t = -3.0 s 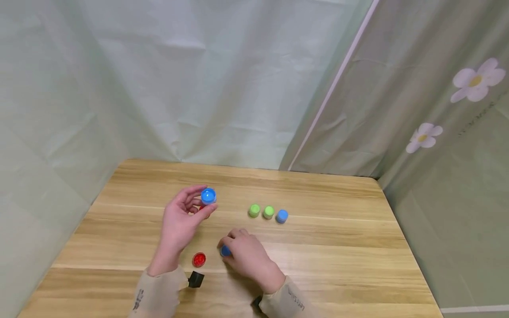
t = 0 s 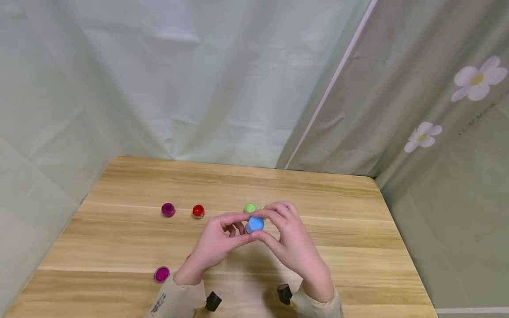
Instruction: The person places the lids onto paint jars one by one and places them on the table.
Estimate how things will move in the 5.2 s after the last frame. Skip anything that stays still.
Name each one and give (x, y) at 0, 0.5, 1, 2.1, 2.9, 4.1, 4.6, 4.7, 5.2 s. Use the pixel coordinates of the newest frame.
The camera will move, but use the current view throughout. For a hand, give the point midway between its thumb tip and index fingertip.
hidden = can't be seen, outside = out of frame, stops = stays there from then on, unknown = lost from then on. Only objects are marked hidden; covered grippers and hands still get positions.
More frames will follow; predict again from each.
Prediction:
right hand: (243, 227) (243, 227) (253, 217) (239, 229) (240, 225) (241, 232) (241, 226) (242, 221) (236, 224)

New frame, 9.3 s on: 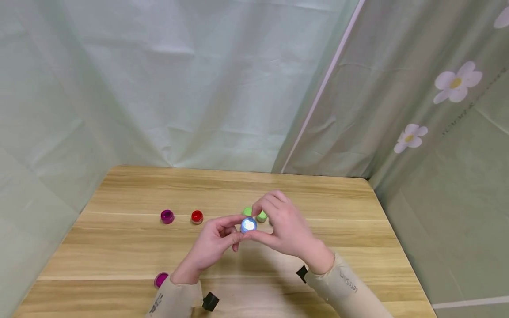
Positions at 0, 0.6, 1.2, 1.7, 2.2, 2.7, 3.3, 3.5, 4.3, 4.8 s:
small blue paint jar: (247, 231) (247, 231) (245, 229) (245, 229) (244, 224) (235, 217) stops
blue jar lid: (249, 224) (249, 226) (247, 223) (248, 223) (246, 218) (236, 212) stops
left hand: (240, 228) (240, 226) (238, 223) (239, 226) (238, 223) (227, 216) (225, 213) (227, 211) (225, 209) (194, 207)
right hand: (238, 227) (233, 231) (233, 228) (233, 228) (235, 218) (250, 215) (251, 219) (251, 220) (252, 224) (248, 239)

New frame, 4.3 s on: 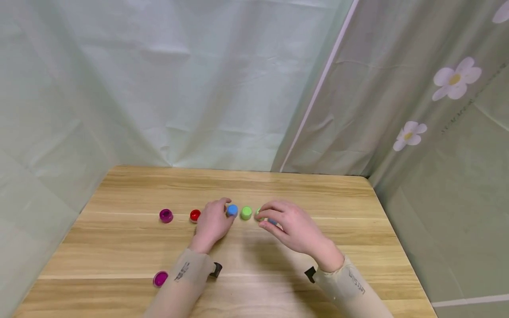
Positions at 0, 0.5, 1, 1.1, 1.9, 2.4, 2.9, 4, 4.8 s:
small red paint jar: (195, 216) (195, 216) (195, 216) (195, 216) (195, 215) (193, 212) (188, 205) (183, 205) (184, 206)
left hand: (223, 208) (192, 206) (183, 216) (185, 217) (189, 217) (186, 214) (182, 207) (177, 208) (177, 208)
right hand: (249, 223) (246, 237) (239, 246) (239, 246) (243, 247) (243, 249) (230, 252) (180, 269) (178, 270)

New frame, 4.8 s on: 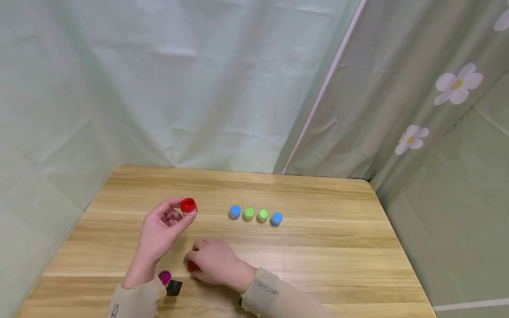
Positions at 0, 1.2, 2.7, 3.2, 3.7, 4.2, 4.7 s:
small red paint jar: (188, 207) (204, 210) (240, 216) (240, 216) (241, 224) (241, 218) (241, 216)
red jar lid: (192, 266) (246, 228) (244, 210) (244, 211) (243, 221) (245, 213) (244, 209)
left hand: (182, 209) (198, 213) (236, 219) stops
right hand: (181, 271) (232, 230) (231, 213) (231, 213) (235, 214) (230, 217) (230, 208)

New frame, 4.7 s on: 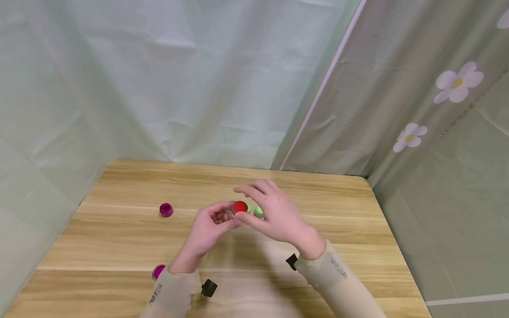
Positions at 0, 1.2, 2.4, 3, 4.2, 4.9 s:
small red paint jar: (237, 213) (237, 218) (237, 216) (236, 214) (234, 210) (215, 207)
red jar lid: (240, 207) (240, 215) (241, 211) (238, 209) (236, 205) (216, 202)
left hand: (232, 215) (232, 216) (233, 216) (232, 213) (229, 208) (209, 205)
right hand: (226, 205) (229, 212) (228, 213) (227, 211) (226, 206) (259, 214)

